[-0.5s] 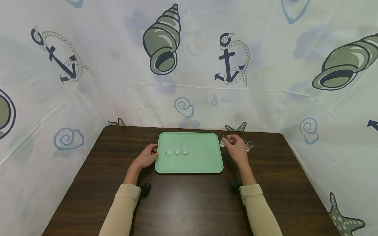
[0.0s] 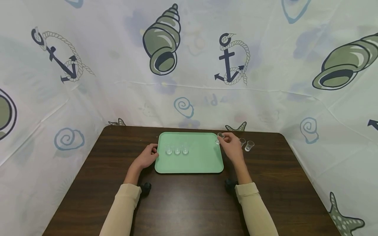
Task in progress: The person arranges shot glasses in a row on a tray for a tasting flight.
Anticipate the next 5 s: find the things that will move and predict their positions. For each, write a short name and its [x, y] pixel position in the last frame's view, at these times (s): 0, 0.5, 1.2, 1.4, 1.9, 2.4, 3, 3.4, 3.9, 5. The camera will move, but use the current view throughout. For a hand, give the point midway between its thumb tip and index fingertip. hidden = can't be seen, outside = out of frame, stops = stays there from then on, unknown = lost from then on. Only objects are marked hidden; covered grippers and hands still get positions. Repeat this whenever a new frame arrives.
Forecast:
clear shot glass: [219, 139] [212, 141] [200, 147] [197, 149] [194, 150] stops
right hand: [215, 136] [208, 136] [196, 141] [192, 143] [189, 146] [188, 146] [188, 146] [192, 147] [202, 144] [234, 136]

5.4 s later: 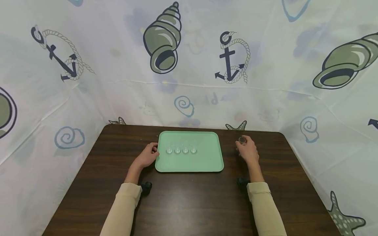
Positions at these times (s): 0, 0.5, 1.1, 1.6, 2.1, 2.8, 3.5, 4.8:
clear shot glass: [242, 142] [241, 142] [239, 143] [237, 144] [237, 143] [234, 140] [227, 140] [209, 147]
right hand: [234, 137] [235, 138] [235, 140] [234, 141] [233, 141] [230, 138] [223, 136] [203, 143]

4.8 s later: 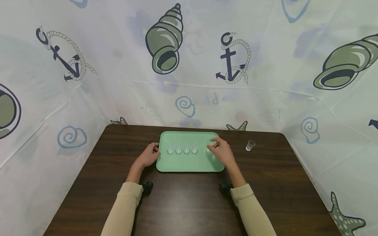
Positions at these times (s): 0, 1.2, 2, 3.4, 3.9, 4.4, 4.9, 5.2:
right hand: [204, 143] [198, 144] [200, 147] [240, 138] [246, 139] [247, 142] [245, 145] [244, 144]

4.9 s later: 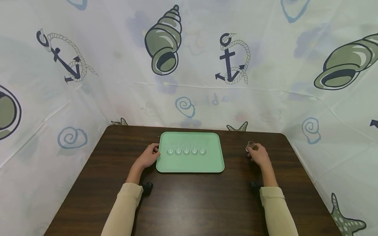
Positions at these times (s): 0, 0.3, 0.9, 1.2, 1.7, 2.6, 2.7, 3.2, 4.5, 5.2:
clear shot glass: [249, 146] [249, 146] [248, 146] [248, 146] [246, 147] [232, 147] [231, 147] [225, 146] [212, 150] hidden
right hand: [245, 146] [244, 146] [243, 144] [243, 144] [240, 146] [228, 144] [226, 144] [220, 144] [206, 147] unknown

